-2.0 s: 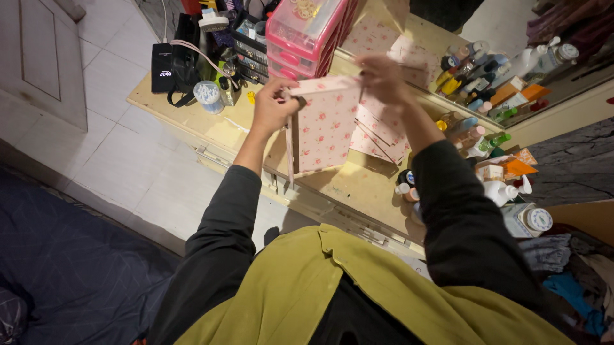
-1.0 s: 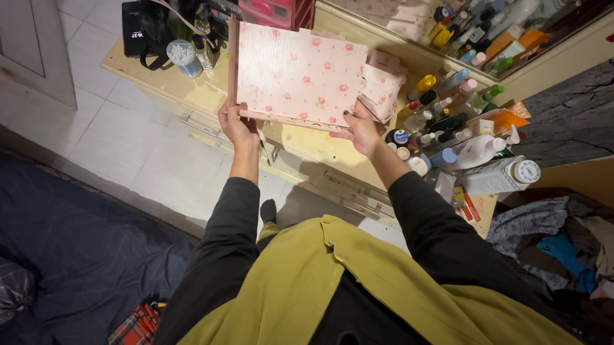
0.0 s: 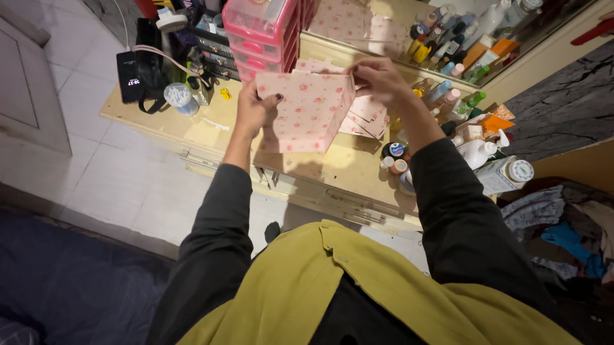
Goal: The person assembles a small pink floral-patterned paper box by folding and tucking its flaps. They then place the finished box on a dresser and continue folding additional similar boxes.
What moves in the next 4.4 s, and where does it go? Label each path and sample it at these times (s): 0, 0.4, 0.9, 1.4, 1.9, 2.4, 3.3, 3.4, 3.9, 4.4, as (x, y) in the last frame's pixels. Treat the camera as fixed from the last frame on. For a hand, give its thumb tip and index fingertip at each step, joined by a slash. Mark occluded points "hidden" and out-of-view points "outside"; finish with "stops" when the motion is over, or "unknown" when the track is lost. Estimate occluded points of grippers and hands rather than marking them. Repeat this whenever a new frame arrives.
short pink floral side panel: hidden hidden (352, 100) (347, 63) (284, 52) (282, 60) (285, 53) (288, 53) (308, 37) (298, 59)
left hand: (280, 96)/(278, 83) (278, 98)/(272, 93) (265, 85)/(263, 87) (262, 85)/(261, 80) (269, 72)/(258, 54) (267, 66)/(258, 46) (281, 70)/(260, 52) (281, 72)/(260, 53) (274, 70)/(262, 40) (274, 67)/(267, 50)
right hand: (353, 74)/(346, 75) (348, 92)/(343, 88) (361, 115)/(363, 97) (372, 83)/(370, 71) (319, 49)/(312, 44) (320, 54)/(312, 60) (324, 63)/(319, 46) (323, 63)/(316, 47) (311, 36)/(311, 36) (323, 57)/(323, 56)

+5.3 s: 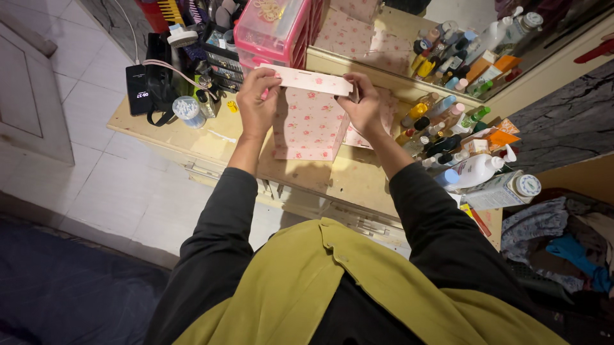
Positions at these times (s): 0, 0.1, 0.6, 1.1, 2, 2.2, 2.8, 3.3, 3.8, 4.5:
pink floral box tray: (310, 124) (309, 124) (311, 126) (310, 129) (308, 132) (308, 133) (308, 133) (307, 135) (315, 135) (297, 139)
short pink floral side panel: (307, 81) (307, 82) (308, 85) (307, 86) (310, 91) (311, 92) (310, 93) (309, 97) (317, 98) (295, 103)
left hand: (278, 86)/(278, 81) (280, 88)/(280, 82) (285, 96)/(285, 89) (289, 99)/(280, 85) (297, 103)/(283, 84) (298, 103)/(283, 85) (296, 106)/(283, 85) (289, 112)/(280, 85) (296, 115)/(290, 88) (275, 120)/(262, 85)
right hand: (339, 96)/(345, 79) (337, 96)/(346, 78) (333, 104)/(344, 78) (335, 103)/(345, 81) (337, 97)/(346, 76) (336, 97)/(346, 79) (334, 99)/(343, 79) (335, 103)/(343, 83) (318, 22)/(312, 19) (281, 20)/(278, 20)

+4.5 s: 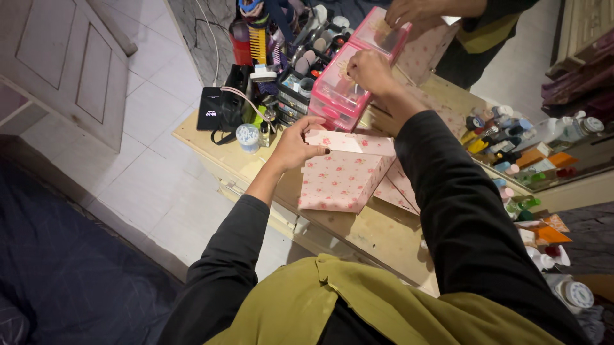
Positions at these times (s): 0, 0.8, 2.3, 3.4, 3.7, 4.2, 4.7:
pink floral box tray: (342, 175) (327, 186) stops
short pink floral side panel: (349, 143) (331, 154) (333, 156) (339, 151) (324, 147) (351, 147) (352, 147)
left hand: (327, 153)/(324, 121) (302, 161)/(313, 135) (317, 165)/(319, 145) (328, 158)/(335, 141) (350, 156)/(353, 135) (360, 161)/(370, 136) (361, 161)/(366, 139)
right hand: (352, 69)/(349, 69) (330, 144)/(325, 140) (331, 78)/(329, 78) (373, 142)/(372, 140) (370, 145)/(368, 142) (370, 144)/(368, 140) (366, 155)/(365, 153)

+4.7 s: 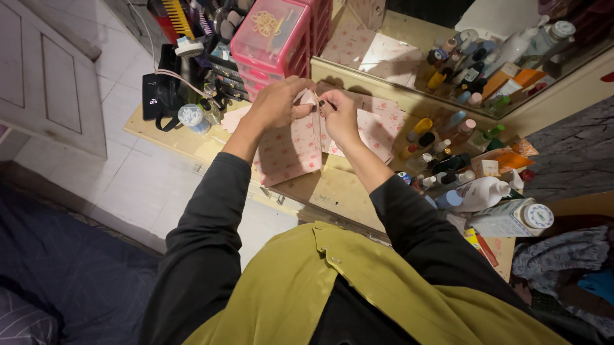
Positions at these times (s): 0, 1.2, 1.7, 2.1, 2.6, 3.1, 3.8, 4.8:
pink floral box tray: (288, 149) (307, 161) (325, 175) (311, 185) (288, 179) (282, 174) stops
short pink floral side panel: (303, 99) (257, 172) (291, 215) (305, 239) (308, 227) (307, 219) stops
long pink floral side panel: hidden hidden hidden (355, 128) (348, 131) (342, 137) (326, 150) (312, 156)
left hand: (312, 111)/(312, 86) (249, 139)/(245, 135) (279, 188)/(275, 185) (283, 203)/(283, 200) (272, 206)/(270, 208) (268, 202)/(268, 203) stops
right hand: (322, 105)/(319, 103) (352, 138)/(348, 131) (352, 137)/(345, 132) (367, 138)/(370, 128) (372, 144)/(376, 136) (347, 147)/(337, 143) (330, 153)/(330, 147) (317, 161)/(314, 155)

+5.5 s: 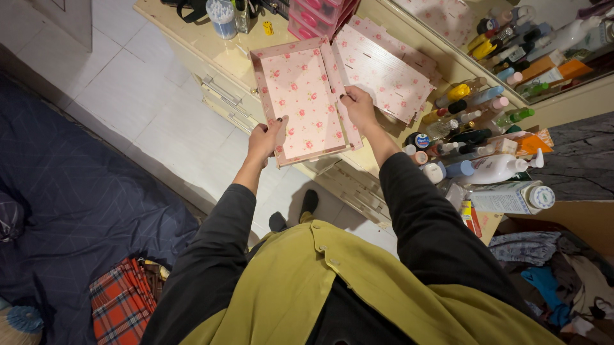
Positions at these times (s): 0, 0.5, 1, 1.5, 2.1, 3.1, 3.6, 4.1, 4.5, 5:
pink floral box tray: (301, 102) (301, 101) (302, 100) (303, 99) (288, 88) (327, 91) (322, 84) (336, 92) (331, 90) (328, 107)
short pink floral side panel: (316, 155) (314, 154) (315, 154) (316, 153) (310, 139) hidden hidden hidden hidden hidden
long pink floral side panel: (341, 92) (340, 91) (340, 92) (340, 92) (322, 74) (336, 55) (330, 62) (339, 70) (334, 65) (331, 89)
left hand: (280, 121)/(272, 129) (278, 117)/(271, 129) (279, 116)/(272, 126) (279, 114)/(273, 125) (268, 107)/(270, 120) (278, 45)/(263, 36) (271, 39)/(271, 19) (279, 54)/(280, 32) (282, 52)/(278, 33) (286, 73)/(282, 54)
right hand: (343, 98)/(340, 93) (343, 96)/(340, 92) (339, 98)/(336, 93) (340, 94)/(336, 89) (341, 118)/(338, 113) (392, 91)/(389, 76) (377, 104)/(386, 87) outside outside (301, 47)/(297, 43)

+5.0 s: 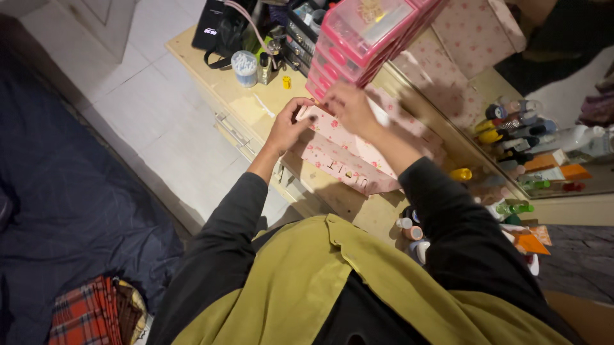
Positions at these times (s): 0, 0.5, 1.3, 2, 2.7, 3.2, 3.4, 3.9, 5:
pink floral box tray: (345, 156) (347, 169) (345, 169) (346, 170) (350, 166) (352, 160) (349, 159) (350, 160) (342, 160)
long pink floral side panel: (350, 141) (354, 154) (347, 153) (348, 153) (348, 150) (354, 148) (353, 149) (354, 149) (337, 139)
left hand: (312, 121)/(311, 105) (315, 139)/(311, 107) (300, 131)/(309, 112) (301, 131)/(307, 113) (296, 131)/(302, 115) (293, 116)/(294, 107) (293, 117)/(294, 109) (293, 117)/(294, 110) (290, 113)/(292, 107)
right hand: (330, 102)/(328, 98) (309, 126)/(306, 125) (309, 122)/(305, 117) (305, 121)/(309, 117) (327, 98)/(323, 92) (381, 21)/(381, 15) (377, 20)/(377, 18) (381, 40)/(378, 38) (361, 148)/(359, 145)

